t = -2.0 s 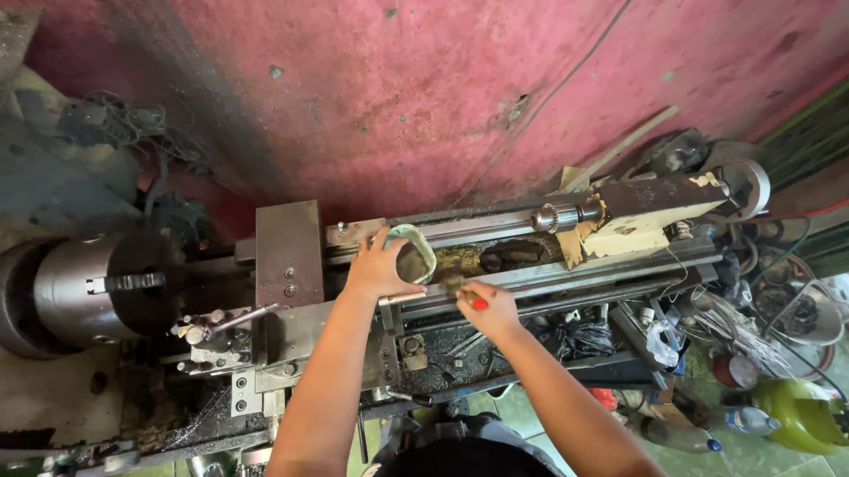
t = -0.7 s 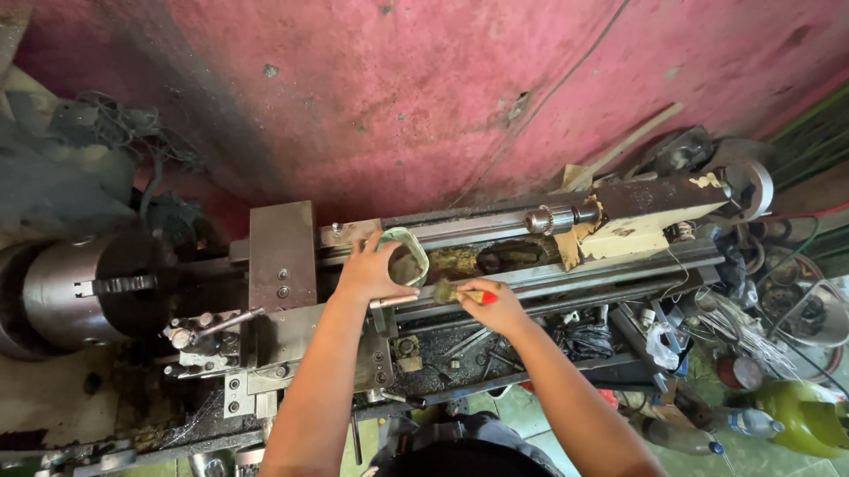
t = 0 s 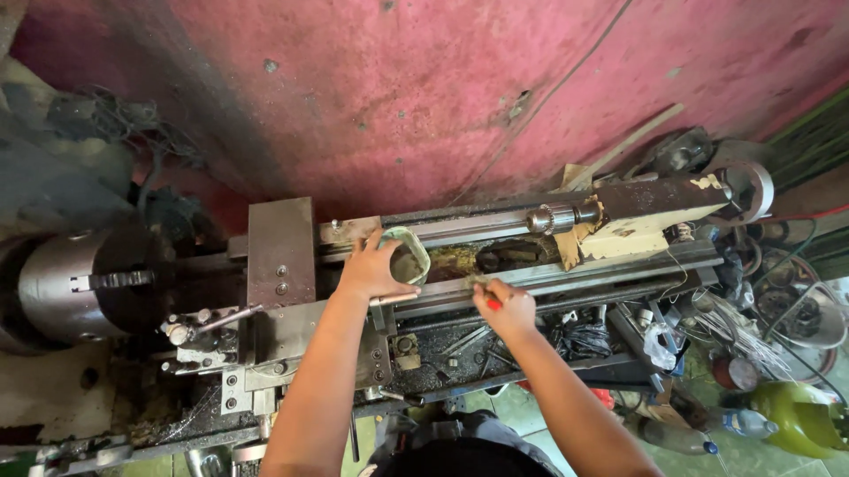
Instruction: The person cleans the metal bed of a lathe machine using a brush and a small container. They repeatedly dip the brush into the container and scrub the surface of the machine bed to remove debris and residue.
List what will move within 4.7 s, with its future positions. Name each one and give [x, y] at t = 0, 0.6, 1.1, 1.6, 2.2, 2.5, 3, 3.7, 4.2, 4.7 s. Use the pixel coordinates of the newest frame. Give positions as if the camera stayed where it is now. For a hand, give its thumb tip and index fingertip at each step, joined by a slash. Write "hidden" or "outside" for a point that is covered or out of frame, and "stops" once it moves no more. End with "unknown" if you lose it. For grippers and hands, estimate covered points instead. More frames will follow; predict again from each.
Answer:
small pale green plastic container: [403, 257] [399, 253] [399, 254] [397, 253] [395, 249] [392, 246] [384, 241] [389, 245] [396, 246] [399, 236]
small brush with red-tipped handle: [486, 294] [472, 284] [444, 301] [445, 297] [442, 314] [431, 307] [416, 326] [434, 304] [451, 282] [439, 281]
left hand: [418, 293]/[401, 244] [417, 289]/[393, 242] [415, 291]/[394, 242] [416, 289]/[392, 241] [414, 283]/[389, 238] [414, 280]/[386, 235] [409, 273]/[377, 231] [414, 275]/[381, 234] [420, 282]/[389, 234] [422, 270]/[391, 224]
right hand: [472, 287]/[483, 293] [458, 282]/[465, 282] [431, 301]/[437, 296] [431, 299]/[439, 293] [428, 313]/[432, 307] [413, 310]/[414, 305] [401, 332]/[397, 327] [420, 309]/[417, 299] [443, 291]/[440, 283] [431, 293]/[425, 288]

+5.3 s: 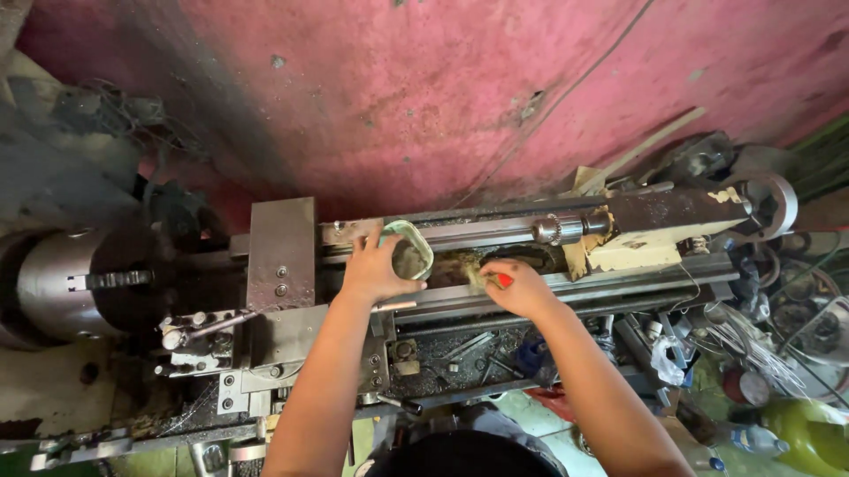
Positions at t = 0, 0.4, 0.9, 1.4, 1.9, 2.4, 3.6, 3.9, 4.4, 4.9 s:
small pale green plastic container: [406, 252] [407, 253] [403, 251] [398, 248] [386, 241] [376, 237] [372, 249] [371, 248] [340, 247] [355, 251]
small brush with red-tipped handle: [488, 277] [495, 275] [499, 271] [447, 292] [440, 271] [403, 286] [458, 272] [458, 289] [455, 281] [424, 233]
left hand: [425, 290]/[401, 239] [426, 291]/[404, 241] [421, 287]/[397, 239] [420, 285]/[393, 237] [410, 272]/[377, 230] [405, 265]/[366, 227] [392, 282]/[364, 236] [387, 288]/[365, 239] [358, 287]/[334, 241] [374, 291]/[348, 239]
right hand: [487, 289]/[481, 279] [487, 291]/[485, 291] [482, 276]/[484, 278] [438, 296]/[434, 293] [431, 279]/[427, 272] [394, 302]/[396, 288] [458, 283]/[452, 272] [460, 296]/[453, 289] [455, 285]/[450, 277] [420, 237]/[416, 230]

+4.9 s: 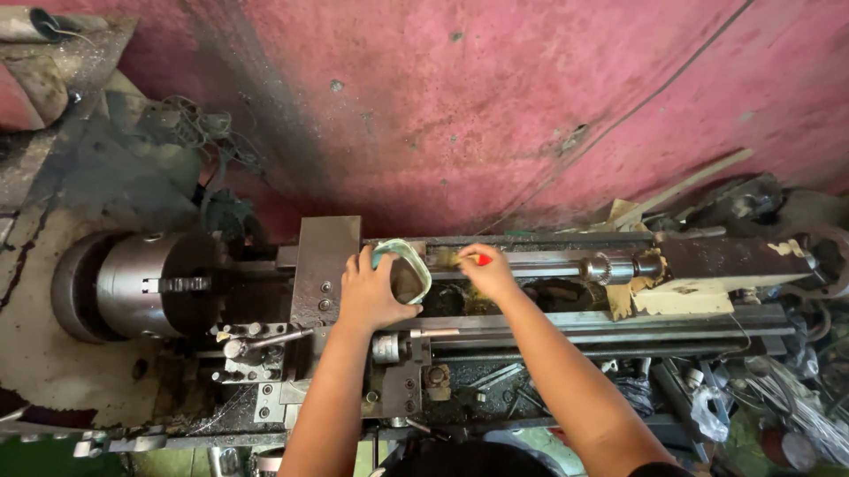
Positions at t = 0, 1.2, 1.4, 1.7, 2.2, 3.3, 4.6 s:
small pale green plastic container: [402, 272] [428, 277] stops
small brush with red-tipped handle: [467, 258] [491, 304] [465, 317] [504, 314] [490, 316] [504, 315] [475, 324]
left hand: [417, 314]/[395, 260] [442, 317]/[419, 267] [444, 319]/[420, 267] [445, 319]/[423, 269] stops
right hand: [463, 262]/[459, 255] [490, 307]/[483, 302] [461, 321]/[454, 316] [502, 313]/[497, 309] [491, 324]/[484, 315] [506, 327]/[502, 323] [476, 338]/[471, 333]

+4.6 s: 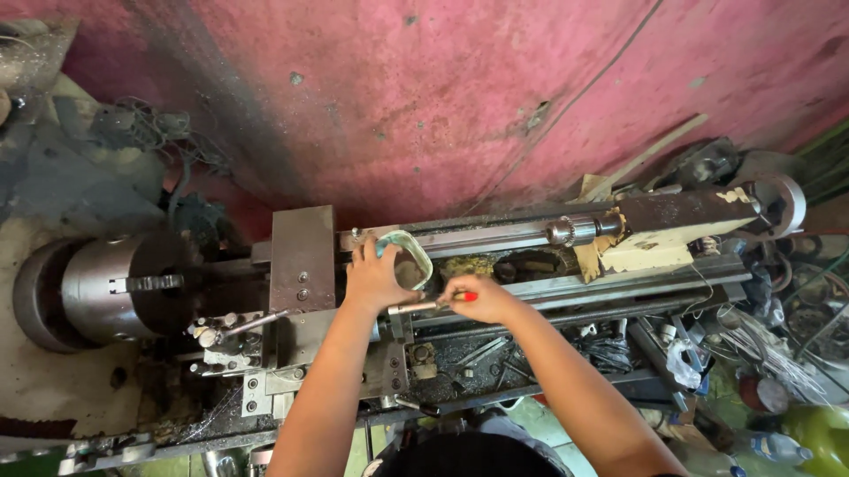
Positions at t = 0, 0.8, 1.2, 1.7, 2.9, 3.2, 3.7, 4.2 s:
small pale green plastic container: [405, 262] [406, 265] [407, 266] [408, 266] [402, 260] [399, 245] [498, 286] [471, 351]
small brush with red-tipped handle: [451, 298] [449, 304] [493, 316] [493, 308] [561, 293] [528, 308] [530, 312] [482, 299]
left hand: [421, 298]/[398, 253] [423, 301]/[399, 256] [425, 302]/[401, 256] [426, 303]/[401, 256] [422, 294]/[397, 252] [423, 282]/[393, 240] [518, 333]/[490, 273] [487, 394]/[463, 344]
right hand: [453, 312]/[448, 307] [444, 317]/[443, 315] [505, 333]/[490, 324] [489, 326]/[487, 309] [554, 302]/[556, 290] [521, 315]/[522, 307] [528, 320]/[523, 309] [484, 298]/[475, 294]

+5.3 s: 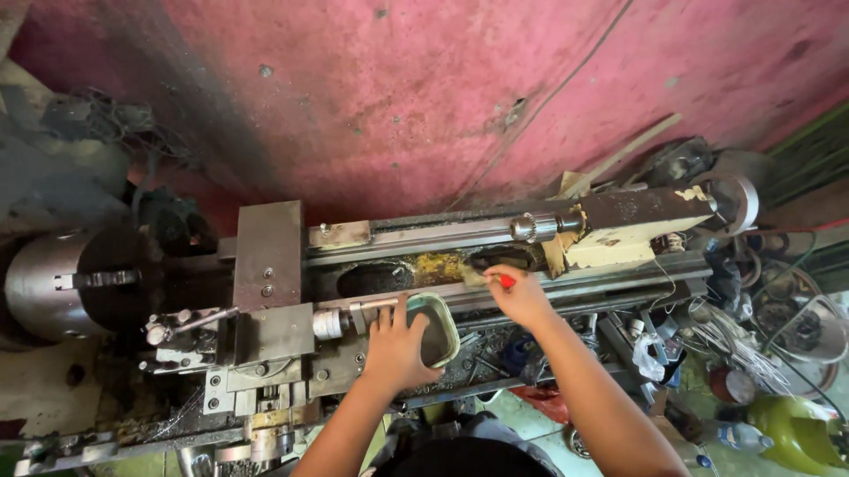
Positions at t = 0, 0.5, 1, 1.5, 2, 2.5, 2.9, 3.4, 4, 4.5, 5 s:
small pale green plastic container: [428, 330] [425, 317] [425, 316] [424, 315] [425, 315] [425, 313] [425, 314] [441, 309] [455, 310] stops
small brush with red-tipped handle: [487, 278] [500, 283] [509, 285] [506, 308] [487, 317] [480, 325] [495, 323] [525, 317] [504, 315] [499, 287] [510, 294]
left hand: [438, 376]/[422, 325] [432, 362]/[419, 314] [430, 362]/[423, 304] [435, 360]/[425, 301] [435, 359]/[429, 294] [436, 357]/[426, 294] [436, 360]/[427, 297] [456, 352]/[441, 290] [470, 353]/[452, 288] [466, 349]/[451, 282] [472, 353]/[452, 276]
right hand: [488, 280]/[483, 279] [505, 290]/[496, 283] [511, 291]/[504, 286] [510, 313]/[504, 312] [489, 322]/[482, 318] [483, 330]/[475, 324] [500, 331]/[493, 324] [525, 323]/[521, 317] [502, 319]/[498, 313] [500, 301]/[493, 291] [523, 315]/[503, 308]

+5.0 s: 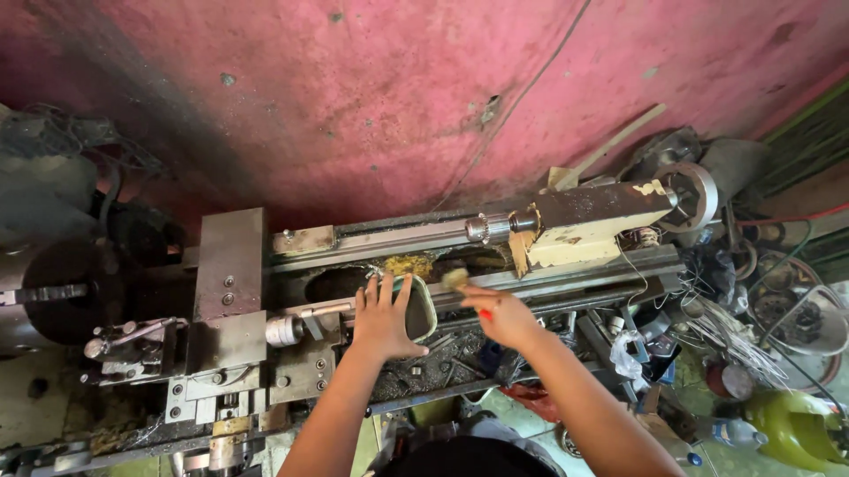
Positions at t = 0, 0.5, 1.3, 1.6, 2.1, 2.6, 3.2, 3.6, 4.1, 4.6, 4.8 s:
small pale green plastic container: [410, 309] [422, 306] [436, 304] [437, 304] [418, 304] [410, 305] [416, 304] [418, 303] [444, 300] [469, 297] [476, 295]
small brush with red-tipped handle: [470, 294] [488, 302] [481, 305] [516, 287] [481, 285] [493, 281] [476, 310] [493, 304] [530, 296] [538, 294] [548, 292]
left hand: [427, 355]/[408, 278] [435, 353]/[420, 275] [450, 349]/[434, 272] [452, 349]/[434, 273] [433, 349]/[413, 276] [425, 349]/[407, 275] [427, 349]/[411, 273] [431, 349]/[415, 273] [455, 347]/[442, 269] [480, 344]/[467, 266] [488, 342]/[474, 265]
right hand: [483, 315]/[463, 309] [501, 325]/[481, 315] [482, 319]/[472, 309] [508, 298]/[505, 292] [484, 287]/[479, 282] [492, 293]/[486, 284] [486, 328]/[471, 322] [502, 325]/[488, 318] [541, 319]/[526, 311] [550, 311]/[533, 306] [559, 317]/[542, 311]

